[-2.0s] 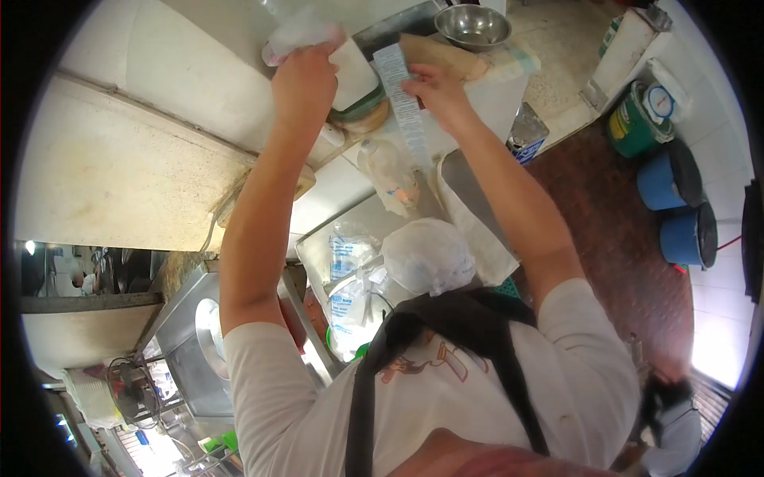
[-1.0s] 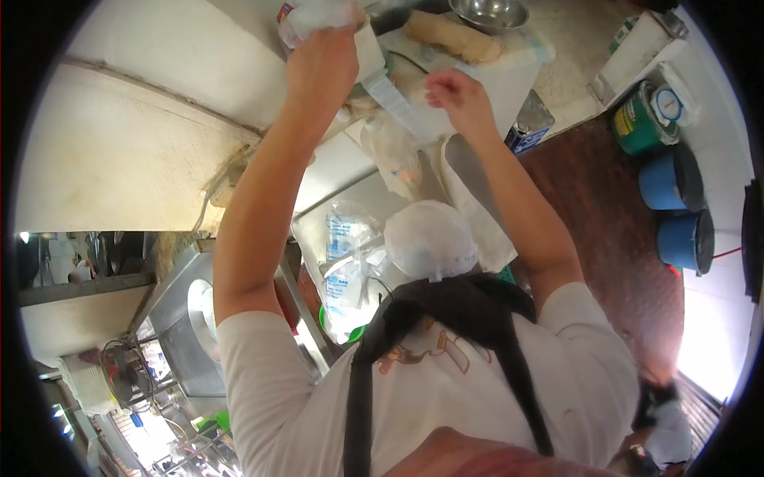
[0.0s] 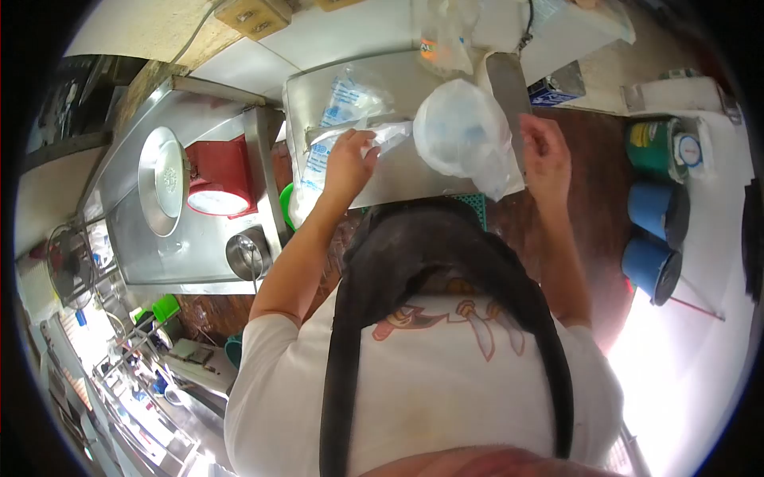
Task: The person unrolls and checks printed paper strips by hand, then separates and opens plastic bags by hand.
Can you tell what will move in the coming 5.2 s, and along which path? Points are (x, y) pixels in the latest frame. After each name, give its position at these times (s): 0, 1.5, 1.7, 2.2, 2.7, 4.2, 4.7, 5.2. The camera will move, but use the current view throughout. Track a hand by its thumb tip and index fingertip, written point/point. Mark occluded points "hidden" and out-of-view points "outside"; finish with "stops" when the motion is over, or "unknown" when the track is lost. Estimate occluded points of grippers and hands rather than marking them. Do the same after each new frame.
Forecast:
clear plastic bag: (364, 143) (356, 199) (357, 195) (343, 214) (350, 172) (326, 227) (371, 213) (443, 208)
left hand: (383, 154)/(377, 134) (352, 153)/(354, 152) (346, 149)/(346, 153) (366, 189)/(372, 158) (308, 124)/(301, 94) (385, 178)/(400, 176) (416, 176)/(427, 161) (459, 163)/(479, 154)
right hand: (524, 140)/(523, 118) (372, 178)/(383, 172) (385, 165)/(396, 159) (356, 173)/(369, 156) (403, 184)/(421, 172) (378, 182)/(380, 143) (437, 167)/(442, 160) (499, 155)/(503, 139)

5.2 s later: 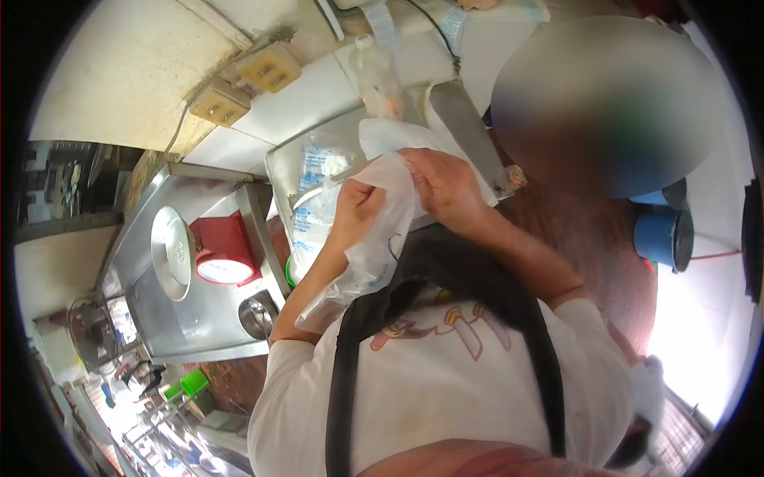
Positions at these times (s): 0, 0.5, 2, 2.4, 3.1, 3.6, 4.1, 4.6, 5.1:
clear plastic bag: (376, 229) (364, 211) (304, 199) (334, 184) (337, 189) (333, 204) (337, 195) (336, 193) (342, 201)
left hand: (386, 190)/(399, 178) (384, 171)/(379, 171) (328, 150)/(328, 146) (353, 147)/(355, 142) (358, 143)/(360, 137) (349, 155)/(348, 147) (359, 154)/(356, 138) (358, 153)/(362, 145) (360, 160)/(370, 158)
right hand: (407, 171)/(403, 157) (399, 144)/(405, 139) (340, 155)/(323, 129) (375, 128)/(379, 120) (371, 139)/(363, 117) (367, 148)/(371, 140) (373, 141)/(367, 128) (372, 149)/(361, 102) (380, 143)/(385, 138)

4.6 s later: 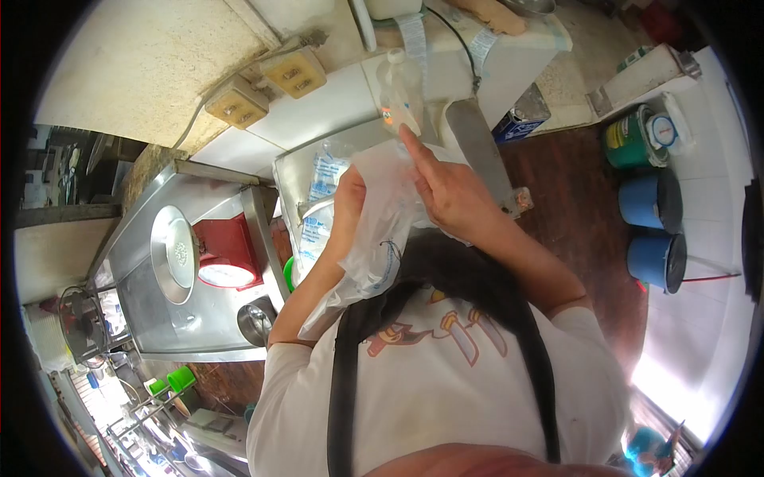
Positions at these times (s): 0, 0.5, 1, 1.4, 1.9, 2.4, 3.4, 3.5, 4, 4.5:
round white tub wrapped in plastic: (436, 179) (436, 179) (436, 179) (436, 179) (436, 179) (436, 179) (436, 179) (436, 179) (424, 179) (422, 187)
clear plastic bag: (377, 221) (380, 227) (355, 198) (418, 211) (386, 198) (414, 183) (434, 190) (441, 180) (423, 175) (415, 178)
left hand: (395, 179)/(399, 170) (394, 185)/(401, 182) (403, 187)/(405, 161) (342, 200)/(357, 186) (384, 179)/(391, 179) (405, 177)/(410, 176) (394, 182)/(389, 173) (397, 180)/(374, 143) (431, 214)/(416, 171) (347, 227)/(339, 216)
right hand: (410, 176)/(404, 126) (419, 171)/(425, 166) (466, 154)/(453, 156) (504, 154)/(480, 169) (464, 171)/(459, 134) (462, 166)/(458, 161) (468, 167)/(476, 150) (467, 164)/(481, 125) (434, 209)/(447, 166) (448, 253)/(436, 238)

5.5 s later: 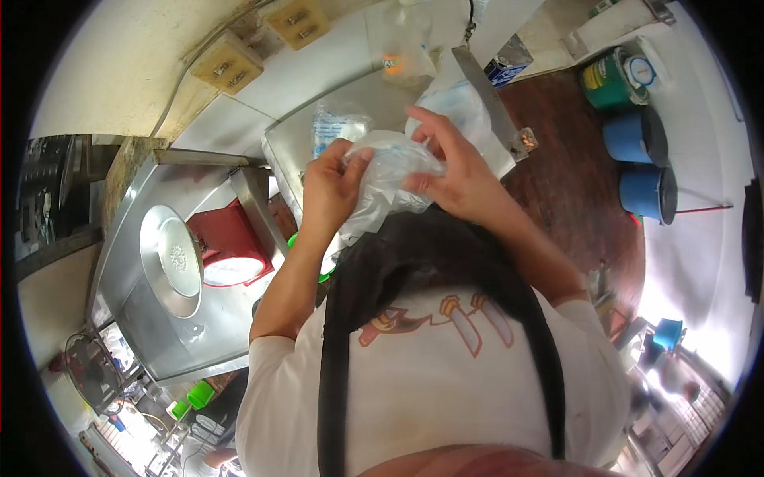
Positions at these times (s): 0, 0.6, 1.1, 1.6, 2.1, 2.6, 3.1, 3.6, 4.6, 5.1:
clear plastic bag: (382, 185) (427, 169) (451, 108) (460, 128) (418, 131) (336, 167) (362, 158) (405, 186) (427, 157) (421, 152)
left hand: (372, 150)/(366, 157) (399, 131)/(402, 123) (397, 113)/(400, 126) (391, 155)/(376, 150) (403, 82)/(417, 65) (371, 163)/(354, 143) (339, 195)/(341, 175) (329, 215)/(346, 193) (396, 103)/(392, 117) (385, 94)/(381, 105)
right hand: (409, 154)/(410, 134) (462, 126)/(457, 103) (490, 89)/(489, 92) (521, 55)/(514, 70) (451, 233)/(445, 219) (439, 216)/(430, 206) (485, 124)/(474, 44) (429, 144)/(417, 137) (429, 119)/(437, 110) (430, 117)/(429, 111)

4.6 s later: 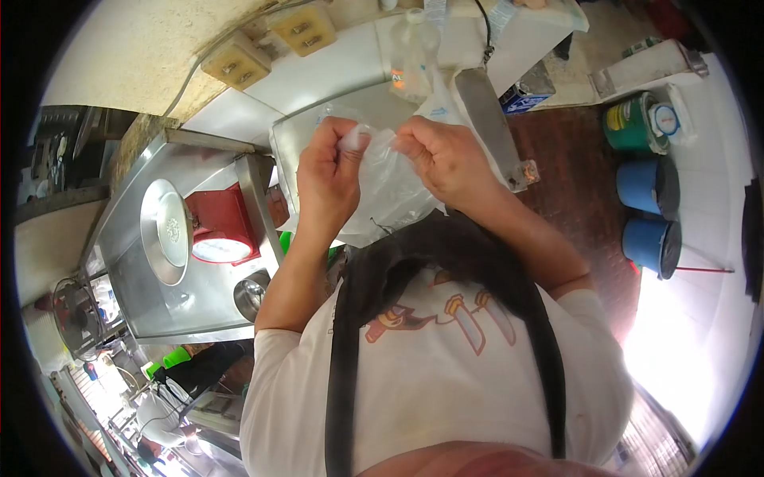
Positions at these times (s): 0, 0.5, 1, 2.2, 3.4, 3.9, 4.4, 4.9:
round white tub wrapped in plastic: (445, 153) (445, 153) (445, 153) (445, 153) (424, 171) (425, 162) (408, 155) (422, 152)
clear plastic bag: (384, 185) (369, 164) (396, 160) (461, 140) (429, 155) (428, 142) (406, 144) (421, 137)
left hand: (361, 130)/(359, 142) (349, 121)/(349, 130) (327, 117)/(341, 135) (381, 123)/(394, 124) (396, 157)/(409, 155) (403, 199)/(408, 197) (396, 178)/(386, 159) (422, 185)/(411, 154)
right hand: (390, 149)/(403, 139) (392, 147)/(394, 141) (402, 144)/(419, 144) (486, 151)/(470, 114) (446, 161)/(440, 157) (465, 179)/(452, 169) (454, 156)/(456, 158) (428, 187)/(427, 131)

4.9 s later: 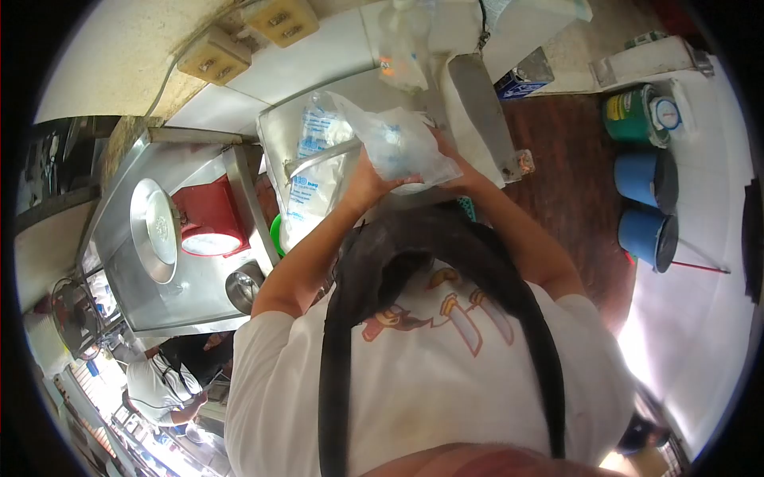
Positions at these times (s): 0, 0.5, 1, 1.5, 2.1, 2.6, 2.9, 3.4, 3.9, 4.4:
round white tub wrapped in plastic: (403, 151) (410, 161) (424, 153) (415, 161) (415, 161) (415, 161) (415, 161) (415, 161) (408, 144) (407, 154)
clear plastic bag: (396, 143) (406, 159) (426, 147) (410, 157) (410, 157) (410, 157) (410, 157) (410, 157) (406, 137) (407, 146)
left hand: (409, 178)/(398, 147) (417, 180)/(402, 125) (398, 189)/(369, 143) (367, 180)/(330, 150) (345, 171)/(323, 146) (343, 149)/(330, 129) (350, 154)/(335, 132) (340, 155)/(325, 133) (421, 178)/(404, 129) (335, 181)/(327, 176)
right hand: (415, 182)/(415, 122) (395, 155)/(395, 97) (501, 470)/outside (510, 472)/outside (507, 467)/(458, 459) (563, 438)/(460, 456) outside (601, 436)/(506, 453) (404, 181)/(428, 111) (453, 162)/(464, 108)

